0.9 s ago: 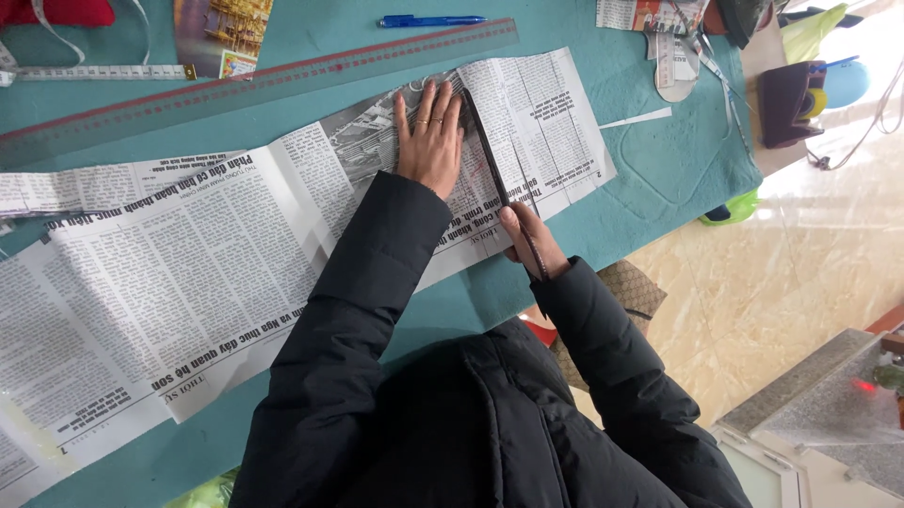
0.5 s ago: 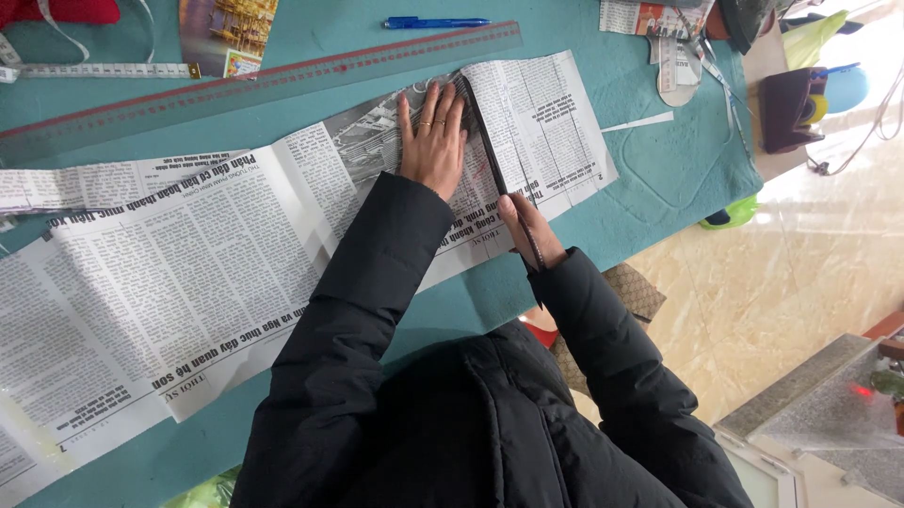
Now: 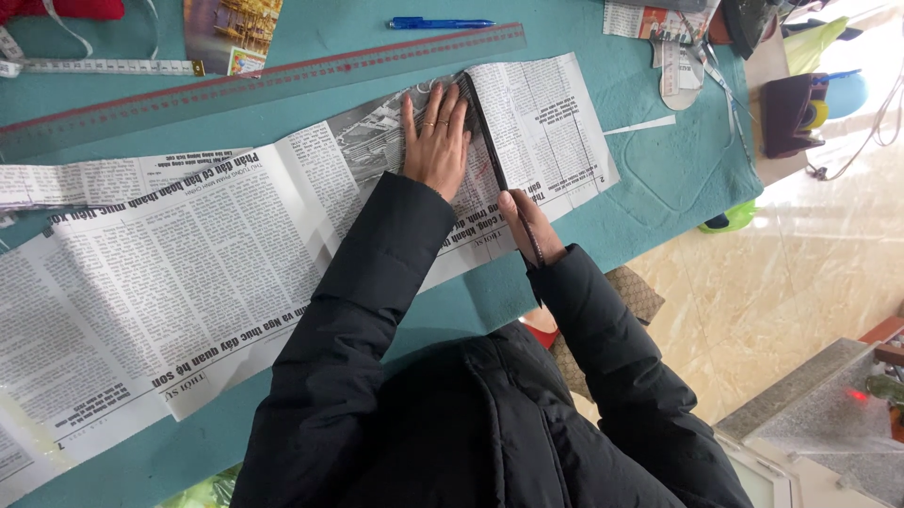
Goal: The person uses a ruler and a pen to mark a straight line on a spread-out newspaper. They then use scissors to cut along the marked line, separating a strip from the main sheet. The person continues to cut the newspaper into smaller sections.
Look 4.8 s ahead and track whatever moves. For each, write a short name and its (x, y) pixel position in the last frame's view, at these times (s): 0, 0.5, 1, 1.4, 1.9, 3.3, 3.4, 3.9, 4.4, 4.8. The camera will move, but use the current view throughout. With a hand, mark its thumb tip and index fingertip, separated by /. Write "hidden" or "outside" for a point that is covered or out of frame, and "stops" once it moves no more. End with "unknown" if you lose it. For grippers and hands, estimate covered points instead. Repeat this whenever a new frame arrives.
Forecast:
large black scissors: (501, 181) (501, 180) (501, 182) (544, 279) (531, 329) (505, 304) (505, 302) (501, 298) (501, 296) (495, 274)
left hand: (468, 131)/(463, 99) (469, 130)/(463, 97) (466, 130)/(461, 97) (468, 136)/(452, 103) (483, 158)/(477, 111) (444, 127)/(462, 108) (444, 126)/(462, 108) (445, 126)/(462, 106) stops
right hand: (499, 199)/(496, 210) (498, 198)/(500, 210) (502, 198)/(499, 212) (564, 289)/(528, 303) (554, 362)/(533, 342) (514, 338)/(498, 314) (511, 338)/(498, 315) (508, 333)/(497, 312) (506, 325)/(492, 316) (500, 305)/(487, 297)

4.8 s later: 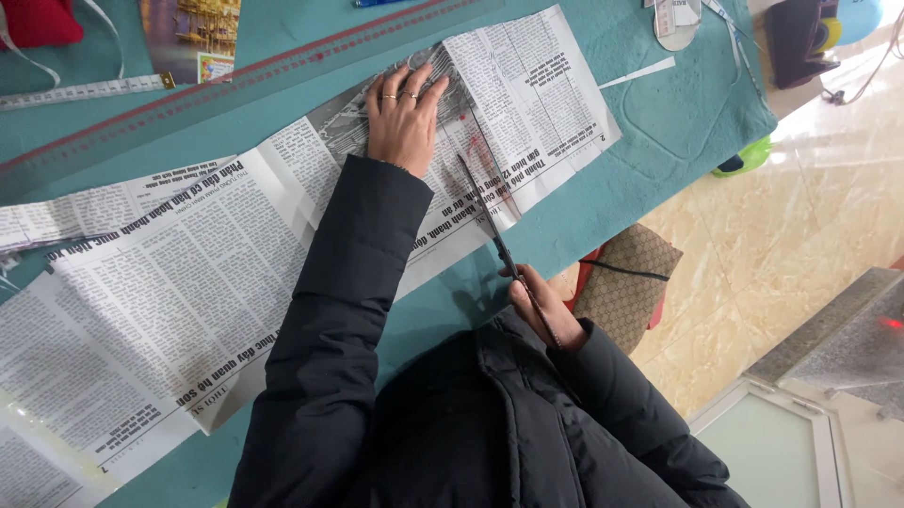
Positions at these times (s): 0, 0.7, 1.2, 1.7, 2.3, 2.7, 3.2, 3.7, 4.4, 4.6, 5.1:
large black scissors: (504, 254) (495, 231) (490, 215) (488, 211) (483, 199) (478, 188) (474, 178) (469, 169) stops
left hand: (430, 106)/(443, 80) (430, 110)/(444, 80) (419, 115)/(440, 79) (418, 105)/(433, 71) (417, 105)/(427, 67) (412, 102)/(414, 57) (403, 100)/(402, 51) stops
right hand: (513, 285)/(499, 278) (502, 258)/(486, 260) (494, 241)/(492, 253) (492, 238)/(488, 249) (485, 221)/(494, 238) (479, 209)/(481, 225) (474, 202)/(482, 219) (469, 190)/(477, 208) (467, 186)/(478, 205) stops

